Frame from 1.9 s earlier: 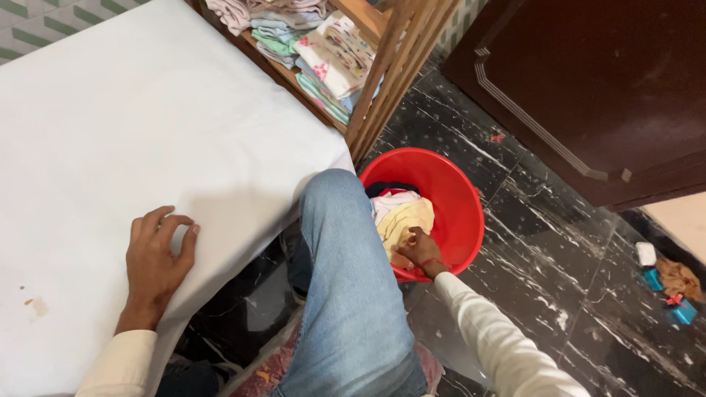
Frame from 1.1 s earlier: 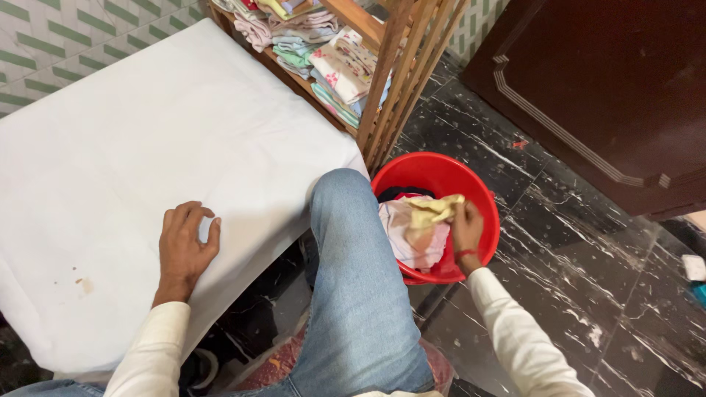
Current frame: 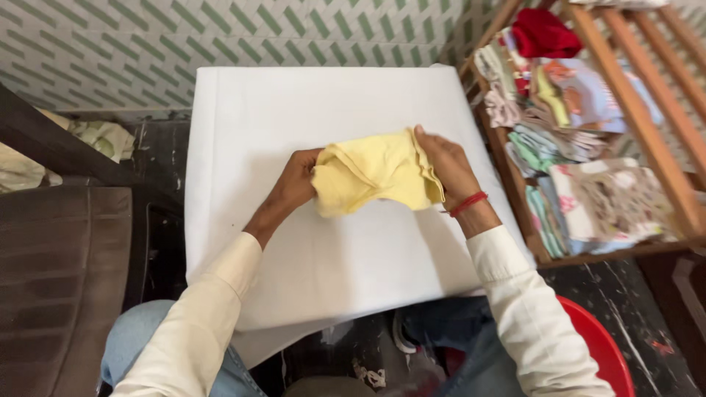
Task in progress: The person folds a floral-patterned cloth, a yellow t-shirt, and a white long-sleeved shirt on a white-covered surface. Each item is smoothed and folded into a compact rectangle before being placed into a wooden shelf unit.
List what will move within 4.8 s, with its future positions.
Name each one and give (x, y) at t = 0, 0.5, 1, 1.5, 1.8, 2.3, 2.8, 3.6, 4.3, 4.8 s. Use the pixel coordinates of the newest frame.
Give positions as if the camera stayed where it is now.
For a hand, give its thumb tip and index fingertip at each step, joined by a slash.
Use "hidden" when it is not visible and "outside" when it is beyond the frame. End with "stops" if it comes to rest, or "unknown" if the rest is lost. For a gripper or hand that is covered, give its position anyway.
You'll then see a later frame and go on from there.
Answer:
yellow t-shirt: (375, 171) (352, 184) (353, 169) (352, 171) (359, 170) (381, 161) (454, 99) (369, 181) (334, 194) (340, 196)
left hand: (336, 169)/(347, 163) (333, 170)/(343, 149) (299, 145)/(307, 125) (341, 227)/(342, 209) (338, 207)/(337, 200) (345, 142)/(342, 135) (439, 38)/(436, 24) (282, 160)/(303, 153) (305, 163)/(303, 143) (288, 161)/(269, 130)
right hand: (417, 129)/(407, 139) (378, 186)/(386, 180) (399, 159)/(413, 161) (400, 181)/(407, 176) (409, 223)/(412, 208) (416, 150)/(416, 150) (535, 93)/(536, 95) (332, 224)/(327, 219) (358, 181)/(358, 161) (387, 164)/(393, 133)

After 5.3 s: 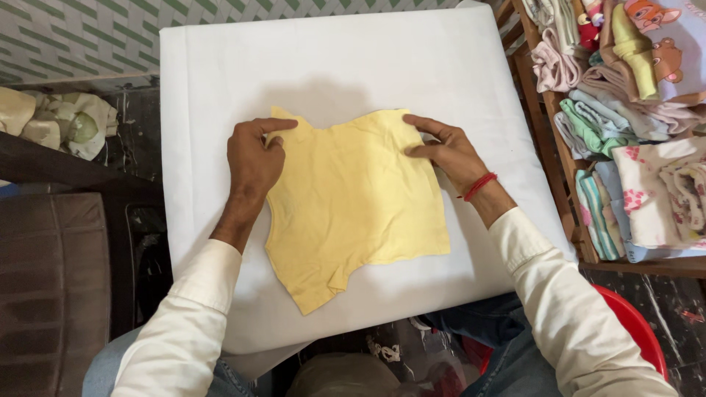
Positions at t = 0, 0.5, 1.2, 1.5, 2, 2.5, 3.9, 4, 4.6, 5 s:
yellow t-shirt: (351, 198) (353, 188) (344, 185) (347, 182) (349, 191) (358, 202) (366, 216) stops
left hand: (276, 146)/(293, 125) (275, 143)/(286, 112) (343, 279)/(328, 257) (331, 294)/(326, 268) (335, 294)/(333, 286) (362, 301)/(343, 291) (358, 207)/(323, 148) (359, 204)/(319, 144) (359, 203)/(326, 146) (360, 204)/(325, 149)
right hand: (409, 153)/(401, 124) (422, 144)/(423, 110) (423, 231)/(430, 220) (433, 263)/(431, 247) (457, 249)/(446, 251) (434, 260)/(435, 253) (394, 149)/(419, 106) (384, 156)/(404, 108) (383, 160)/(400, 115) (400, 147)/(430, 104)

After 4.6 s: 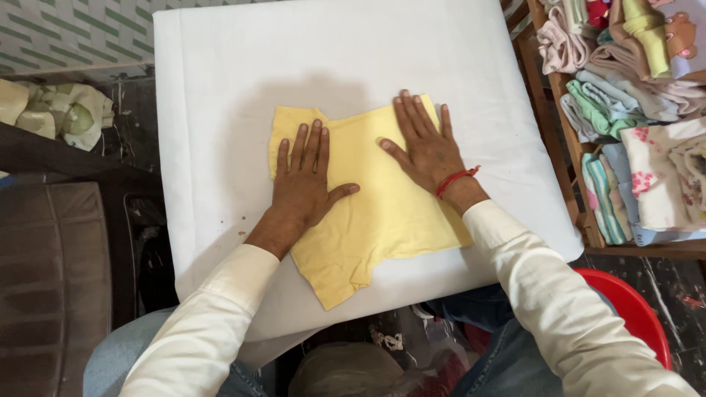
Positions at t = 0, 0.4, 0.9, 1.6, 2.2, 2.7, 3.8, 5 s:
yellow t-shirt: (364, 196) (365, 197) (358, 190) (355, 184) (366, 189) (371, 181) (376, 189) (370, 195)
left hand: (357, 187)/(323, 131) (357, 189)/(323, 133) (365, 199)/(334, 139) (387, 224)/(345, 157) (384, 220)/(346, 161) (389, 244)/(355, 184) (383, 258)/(350, 205) (330, 292)/(327, 283)
right hand: (381, 143)/(398, 99) (398, 131)/(428, 88) (373, 156)/(392, 112) (358, 176)/(369, 131) (415, 141)/(441, 109) (377, 198)/(390, 156) (408, 210)/(422, 170) (464, 243)/(463, 233)

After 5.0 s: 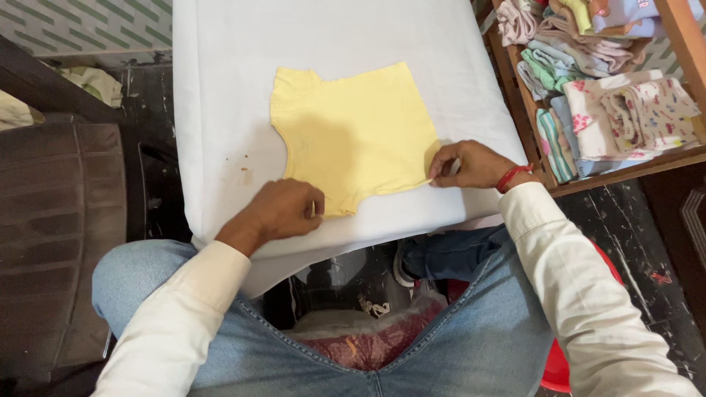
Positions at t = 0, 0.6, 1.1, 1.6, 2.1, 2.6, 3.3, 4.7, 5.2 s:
yellow t-shirt: (351, 137) (347, 126) (345, 123) (351, 121) (350, 122) (348, 124) (359, 143) (354, 149) (354, 148)
left hand: (316, 222)/(313, 217) (301, 156)/(298, 151) (321, 157)/(308, 120) (360, 209)/(335, 152) (353, 204)/(338, 151) (305, 190)/(309, 182) (310, 146)/(312, 135) (298, 138)/(300, 125) (317, 109)/(305, 115)
right hand: (436, 185)/(436, 178) (418, 146)/(420, 138) (410, 133)/(414, 112) (359, 183)/(364, 142) (405, 143)/(437, 106) (422, 163)/(422, 158) (424, 134)/(422, 124) (413, 109)/(410, 105) (405, 100)/(400, 93)

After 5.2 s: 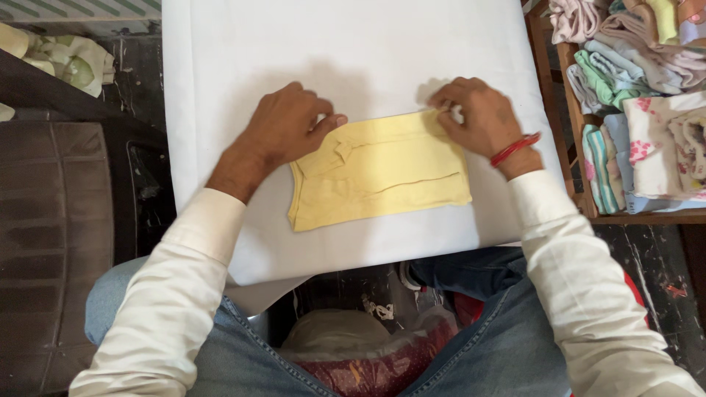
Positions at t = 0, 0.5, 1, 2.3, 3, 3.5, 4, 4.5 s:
yellow t-shirt: (377, 169) (375, 167) (380, 167) (386, 167) (345, 173) (340, 176) (334, 171) (334, 174)
left hand: (337, 124)/(322, 126) (370, 190)/(354, 123) (370, 189)/(355, 124) (435, 119)/(454, 121) (296, 136)/(319, 132) (284, 133)/(300, 126) (307, 146)/(286, 121) (300, 142)/(293, 123)
right hand: (440, 115)/(434, 105) (364, 158)/(376, 113) (416, 127)/(449, 98) (454, 192)/(473, 186) (337, 218)/(344, 206) (323, 229)/(328, 211) (312, 236)/(323, 215) (316, 230)/(318, 223)

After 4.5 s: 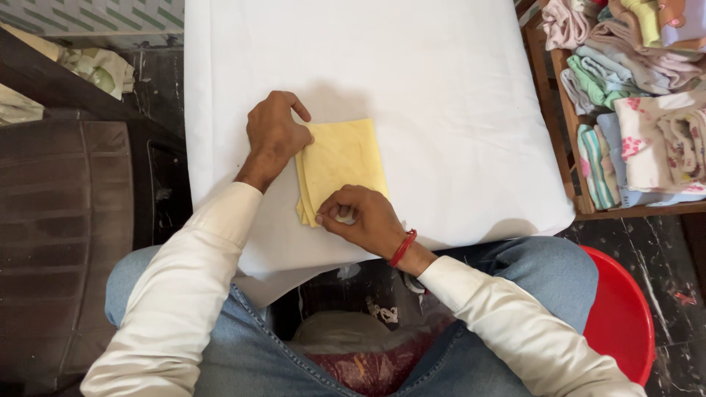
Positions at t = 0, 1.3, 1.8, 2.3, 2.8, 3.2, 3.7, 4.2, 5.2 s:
yellow t-shirt: (340, 169) (342, 172) (342, 172) (342, 172) (344, 171) (341, 171) (345, 173) (339, 179) (386, 124)
left hand: (308, 140)/(302, 122) (353, 194)/(320, 127) (329, 157)/(324, 119) (327, 138)/(327, 139) (323, 137)/(327, 138) (328, 134)/(327, 137) (316, 141)/(333, 125) (331, 151)/(330, 130) (343, 127)/(360, 117)
right hand: (321, 220)/(324, 214) (332, 174)/(350, 127) (350, 160)/(382, 114) (320, 230)/(322, 164) (316, 288)/(302, 215) (330, 240)/(324, 176) (329, 248)/(317, 207) (361, 200)/(382, 178) (415, 154)/(406, 139)

